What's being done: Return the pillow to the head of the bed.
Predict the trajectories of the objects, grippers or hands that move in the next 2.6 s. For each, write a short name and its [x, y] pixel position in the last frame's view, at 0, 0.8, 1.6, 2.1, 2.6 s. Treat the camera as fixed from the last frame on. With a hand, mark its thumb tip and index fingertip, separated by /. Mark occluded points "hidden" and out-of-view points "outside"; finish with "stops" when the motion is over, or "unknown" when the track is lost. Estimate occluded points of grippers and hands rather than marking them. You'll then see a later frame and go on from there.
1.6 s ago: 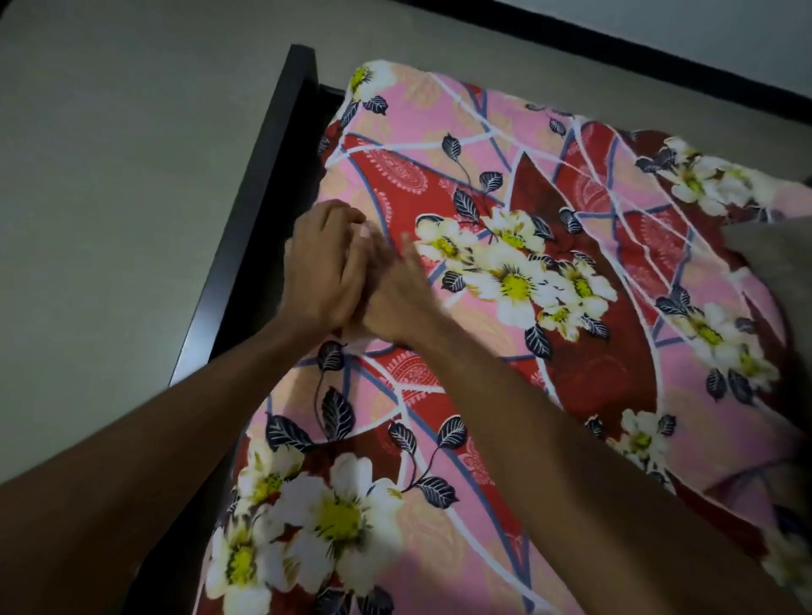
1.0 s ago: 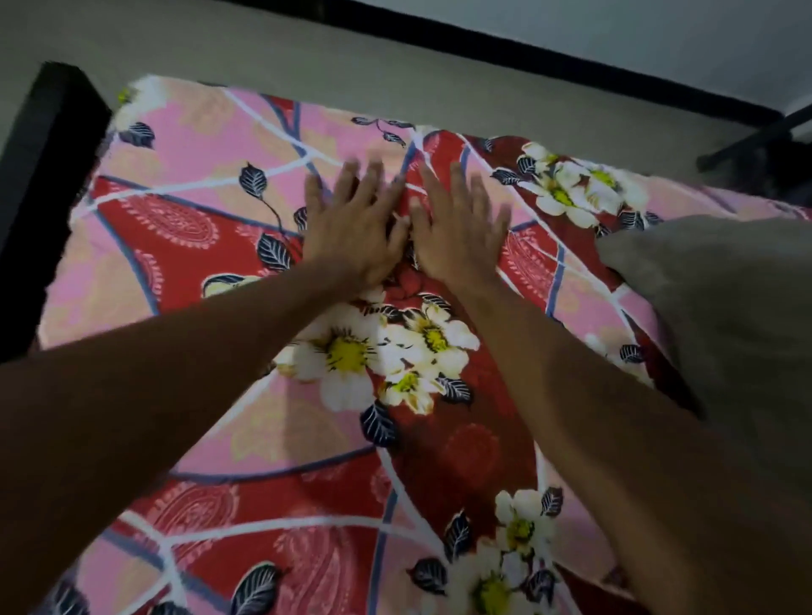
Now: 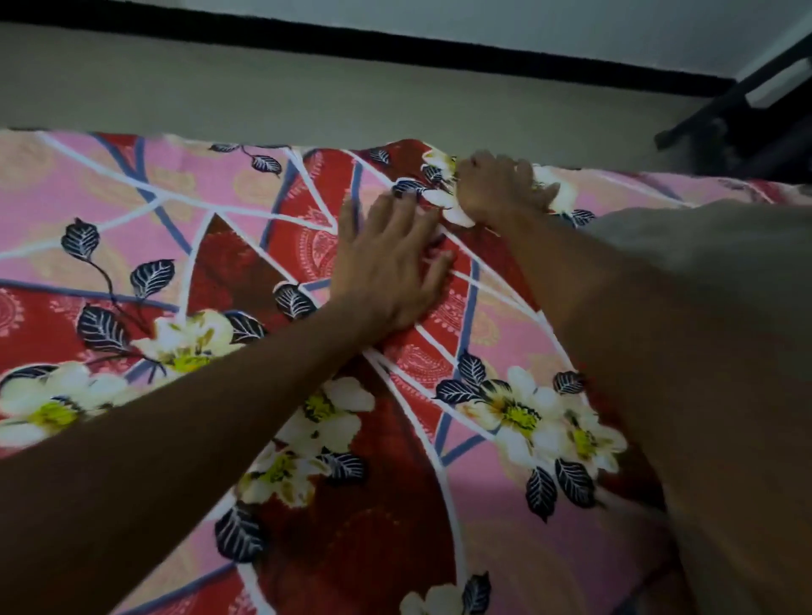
left hand: [449, 247]/[427, 208] [489, 198]/[437, 159] [461, 190]/[423, 173] [436, 281]/[406, 237] [407, 265]/[379, 208]
right hand: [464, 160]/[476, 163] [515, 168]/[520, 163] [481, 182]/[481, 168] [468, 170]/[484, 158] [413, 251]/[431, 207]

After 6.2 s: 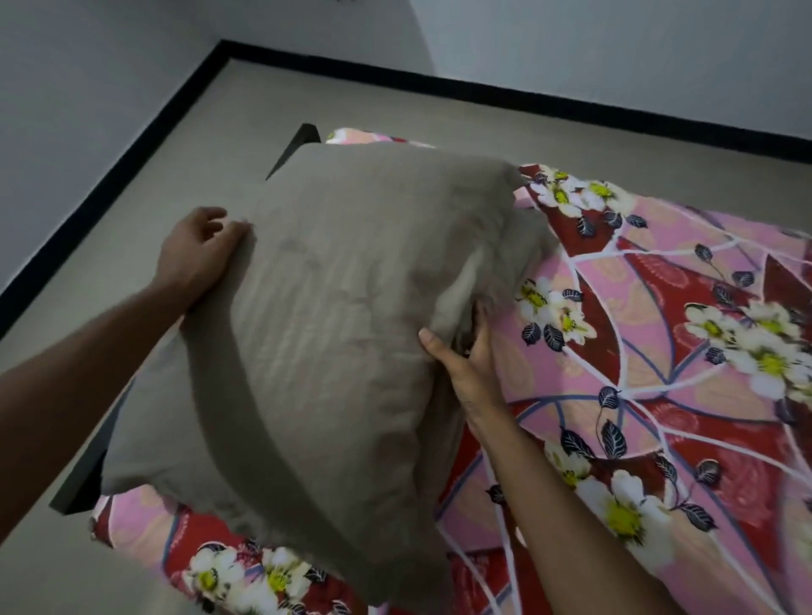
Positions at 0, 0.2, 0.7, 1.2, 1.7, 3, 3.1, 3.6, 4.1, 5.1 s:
grey-olive pillow: [330, 349] [326, 364] [464, 178] stops
left hand: [247, 219]/[231, 212] [392, 250]/[372, 228] [598, 321]/[574, 286] [624, 213]/[613, 191] [633, 198]/[612, 181] [682, 228]/[672, 209] [691, 235]/[682, 217] [691, 207]/[657, 212] [710, 247]/[701, 226] [739, 221]/[686, 215]
right hand: [414, 333]/[466, 295] [458, 349]/[494, 306] [617, 330]/[606, 313] [627, 212]/[630, 192] [656, 200]/[670, 209] [685, 202]/[682, 215] [686, 200]/[682, 214] [711, 229]/[706, 213] [722, 217]/[716, 213] [766, 224]/[755, 228]

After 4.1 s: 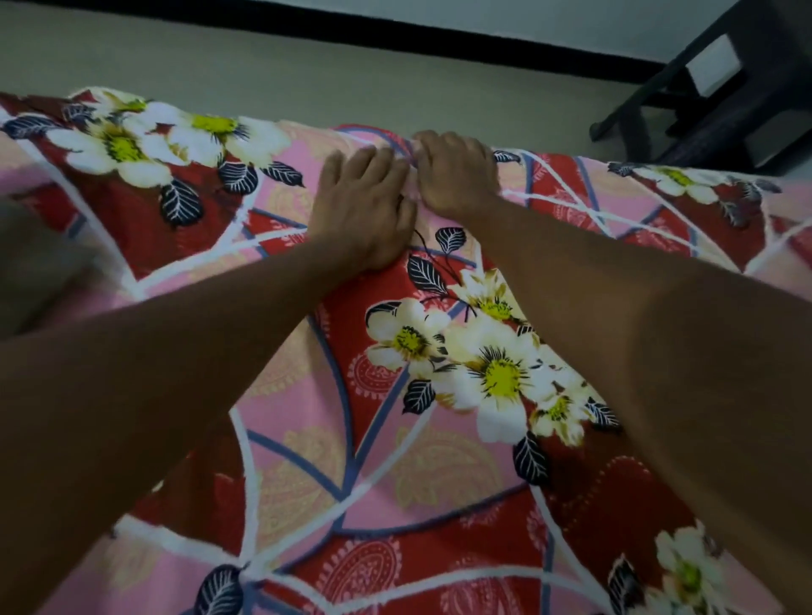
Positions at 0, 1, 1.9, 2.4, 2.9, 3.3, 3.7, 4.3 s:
left hand: [409, 200]/[397, 166] [447, 148]/[391, 151] [494, 181]/[469, 147] [510, 147]/[478, 119] [579, 186]/[555, 166] [630, 167]/[590, 141] [631, 179]/[593, 162] [717, 214]/[680, 175]
right hand: [424, 145]/[424, 141] [480, 148]/[476, 155] [514, 207]/[497, 176] [545, 152]/[536, 167] [614, 212]/[600, 182] [633, 158]/[617, 171] [655, 209]/[637, 183] [731, 163]/[713, 169]

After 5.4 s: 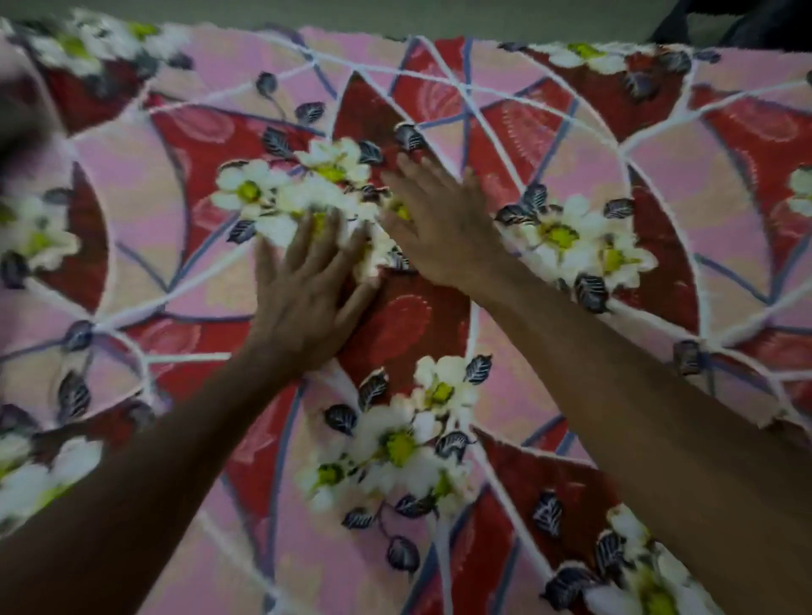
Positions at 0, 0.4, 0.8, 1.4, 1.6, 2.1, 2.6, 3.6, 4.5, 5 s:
left hand: [372, 282]/[360, 229] [242, 475]/[217, 412] outside outside outside outside outside outside outside outside
right hand: [385, 215]/[389, 175] [290, 399]/[298, 342] outside outside/[346, 610] outside outside outside outside outside outside

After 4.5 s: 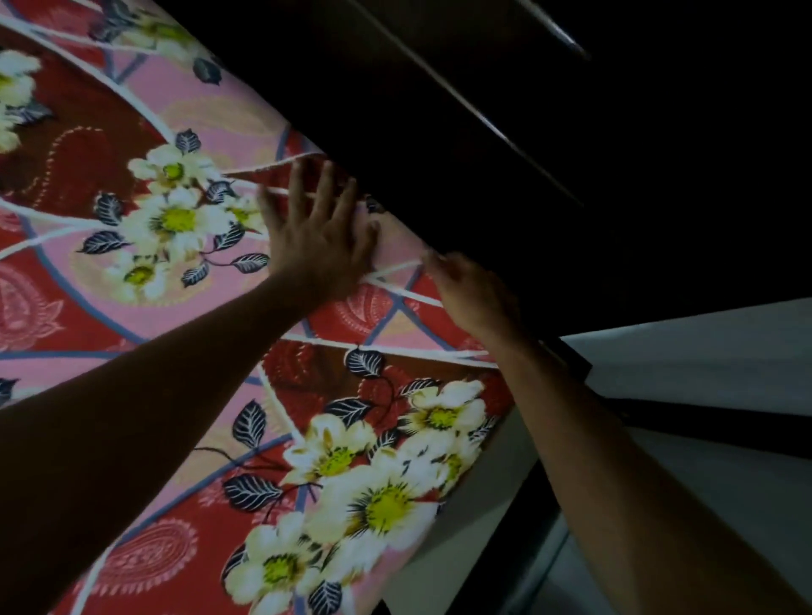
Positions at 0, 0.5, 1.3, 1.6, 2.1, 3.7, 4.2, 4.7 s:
left hand: [375, 224]/[351, 176] [508, 351]/[500, 306] outside outside outside unknown
right hand: [427, 257]/[440, 267] [526, 332]/[519, 319] [9, 507]/[33, 448] outside outside unknown

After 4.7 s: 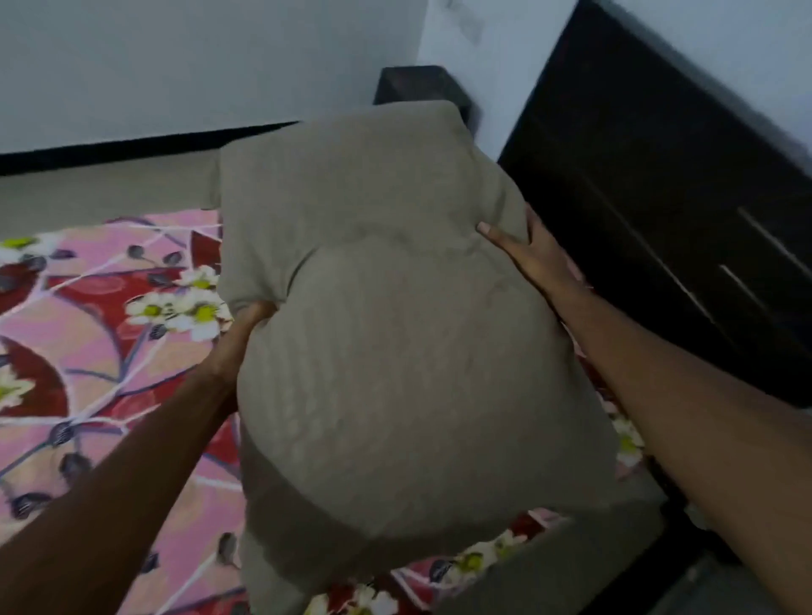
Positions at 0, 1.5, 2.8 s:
grey-olive pillow: [400, 336] [616, 216] [586, 223]
left hand: [278, 300]/[293, 318] [543, 183]/[520, 188] [539, 278]/[537, 290]
right hand: [477, 220]/[501, 204] [656, 140]/[656, 135] [666, 230]/[676, 224]

